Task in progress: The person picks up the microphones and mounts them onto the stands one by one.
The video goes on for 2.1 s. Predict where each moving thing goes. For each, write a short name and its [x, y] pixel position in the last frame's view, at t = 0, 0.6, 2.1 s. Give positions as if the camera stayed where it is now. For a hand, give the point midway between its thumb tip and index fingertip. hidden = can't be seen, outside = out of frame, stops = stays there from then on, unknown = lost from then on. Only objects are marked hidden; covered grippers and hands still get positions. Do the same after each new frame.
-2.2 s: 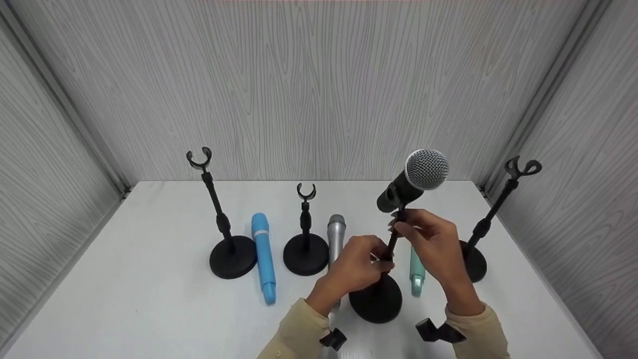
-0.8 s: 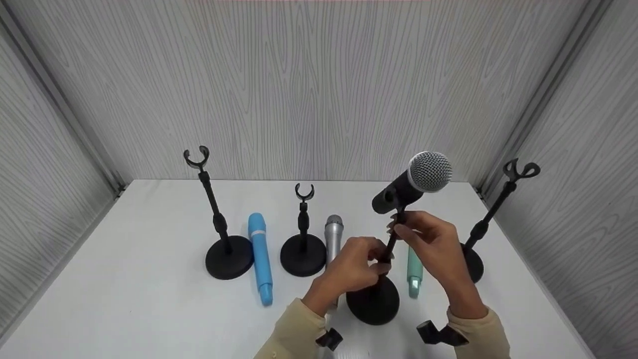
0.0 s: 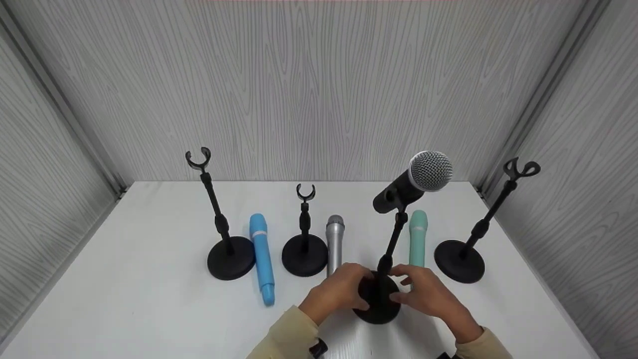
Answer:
black microphone with silver mesh head: [411, 182] [411, 183] [396, 137]
black round-base microphone stand: [386, 261] [386, 263] [379, 210]
left hand: [366, 292] [365, 295] [359, 239]
right hand: [384, 282] [378, 297] [372, 240]

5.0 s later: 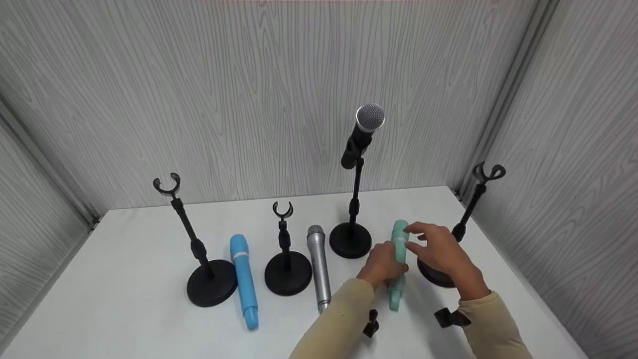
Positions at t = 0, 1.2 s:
mint green microphone: [399, 263] [373, 251]
left hand: [397, 257] [371, 248]
right hand: [400, 233] [447, 258]

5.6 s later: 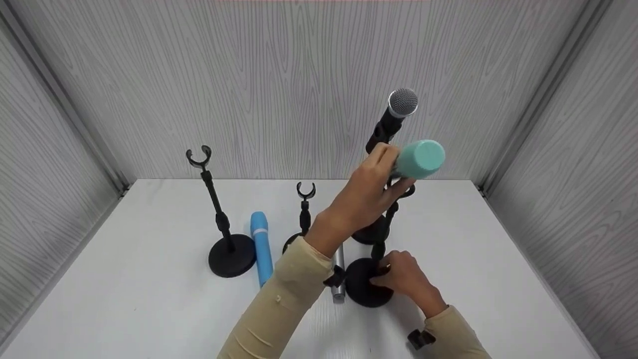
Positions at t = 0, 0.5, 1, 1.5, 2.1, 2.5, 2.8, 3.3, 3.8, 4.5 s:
mint green microphone: [412, 163] [412, 163] [408, 162] [410, 165] [407, 183] stops
left hand: [407, 164] [412, 175] [408, 176] [407, 179] [401, 183] [379, 187] [374, 208] [381, 238] [378, 245] [380, 245]

